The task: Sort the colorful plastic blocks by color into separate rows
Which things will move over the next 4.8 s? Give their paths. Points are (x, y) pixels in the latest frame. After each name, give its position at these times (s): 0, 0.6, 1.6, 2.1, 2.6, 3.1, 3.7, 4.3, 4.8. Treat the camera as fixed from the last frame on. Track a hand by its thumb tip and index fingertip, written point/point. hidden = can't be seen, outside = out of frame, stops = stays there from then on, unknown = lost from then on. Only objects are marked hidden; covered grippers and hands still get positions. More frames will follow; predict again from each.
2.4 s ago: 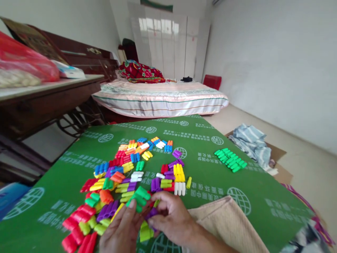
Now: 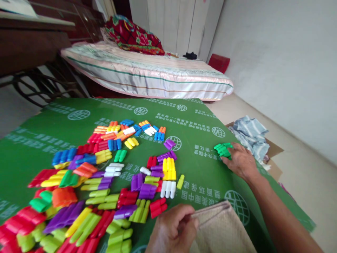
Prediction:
green plastic block: (41, 202) (41, 202) (41, 202) (41, 202) (31, 219) (34, 202) (138, 215) (152, 212) (219, 162)
left hand: (195, 219)/(198, 225) (195, 219)/(199, 224) (192, 224)/(195, 226) outside/(23, 205) (34, 222)/(38, 201) (47, 205)/(34, 192) (137, 223)/(140, 206) (145, 224)/(148, 214) (145, 222)/(147, 210)
right hand: (224, 156)/(228, 154) (225, 156)/(228, 154) (216, 188)/(212, 184) (179, 236)/(175, 240) outside (135, 252)/outside (128, 233)/(143, 211) (138, 240)/(148, 211) (215, 168)/(217, 157)

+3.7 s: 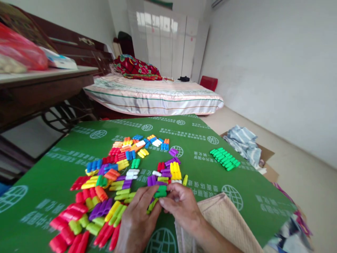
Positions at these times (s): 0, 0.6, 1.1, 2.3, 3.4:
green plastic block: (161, 191) (169, 190) (214, 162) (230, 159) hidden
left hand: (160, 197)/(160, 188) (165, 201)/(166, 194) (164, 201)/(164, 193) (163, 201)/(163, 195) (84, 204)/(77, 198)
right hand: (155, 202)/(161, 196) (162, 206)/(165, 193) (212, 166)/(213, 158) (227, 159)/(229, 154) (137, 171)/(138, 168)

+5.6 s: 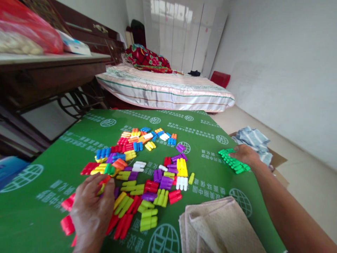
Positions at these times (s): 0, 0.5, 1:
left hand: (113, 181)/(109, 178) (100, 183)/(99, 180) (113, 181)/(114, 175)
right hand: (230, 154)/(234, 155) (205, 156)/(205, 153) (177, 192)/(176, 194)

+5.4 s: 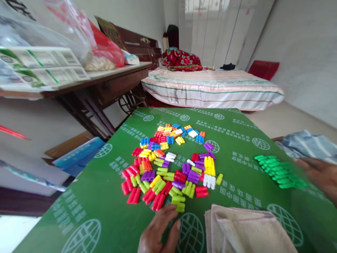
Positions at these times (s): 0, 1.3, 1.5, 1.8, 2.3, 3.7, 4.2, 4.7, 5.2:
left hand: (178, 224)/(179, 214) (180, 241)/(183, 228) (180, 242)/(184, 229) (180, 241)/(184, 229) (180, 240)/(184, 228) (179, 240)/(183, 229) (179, 241)/(183, 229) (179, 241)/(183, 228) (180, 244)/(184, 232)
right hand: (293, 159)/(293, 162) (199, 191)/(197, 190) (199, 191)/(197, 189) (200, 191)/(196, 181) (198, 189)/(195, 178) (197, 190)/(195, 179) stops

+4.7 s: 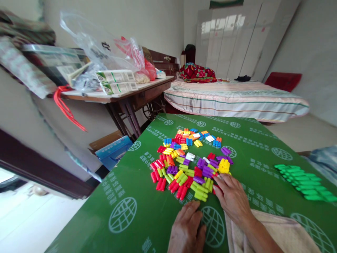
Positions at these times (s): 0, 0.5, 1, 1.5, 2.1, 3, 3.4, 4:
left hand: (200, 226)/(203, 216) (201, 227)/(205, 217) (200, 226)/(205, 218) (201, 226)/(206, 218) (201, 225)/(206, 218) (202, 225)/(206, 216) (200, 221)/(203, 208) (201, 226)/(205, 210)
right hand: (216, 186)/(214, 177) (215, 186)/(213, 178) (216, 186)/(214, 178) (216, 186)/(214, 177) (216, 186)/(214, 177) (217, 186)/(215, 177) (216, 188)/(214, 182) (208, 199)/(205, 188)

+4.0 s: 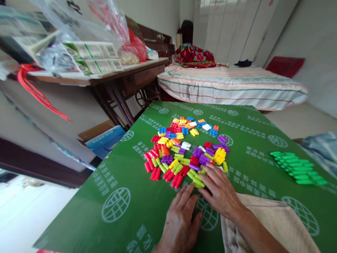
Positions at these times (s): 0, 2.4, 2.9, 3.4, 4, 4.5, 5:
lime green plastic block: (199, 183) (274, 139) stops
right hand: (202, 187)/(199, 177) (279, 143)/(270, 137) (279, 144)/(269, 137) (260, 142)/(253, 137) (205, 157)/(206, 157) (213, 169)/(211, 171) (226, 157)/(222, 159)

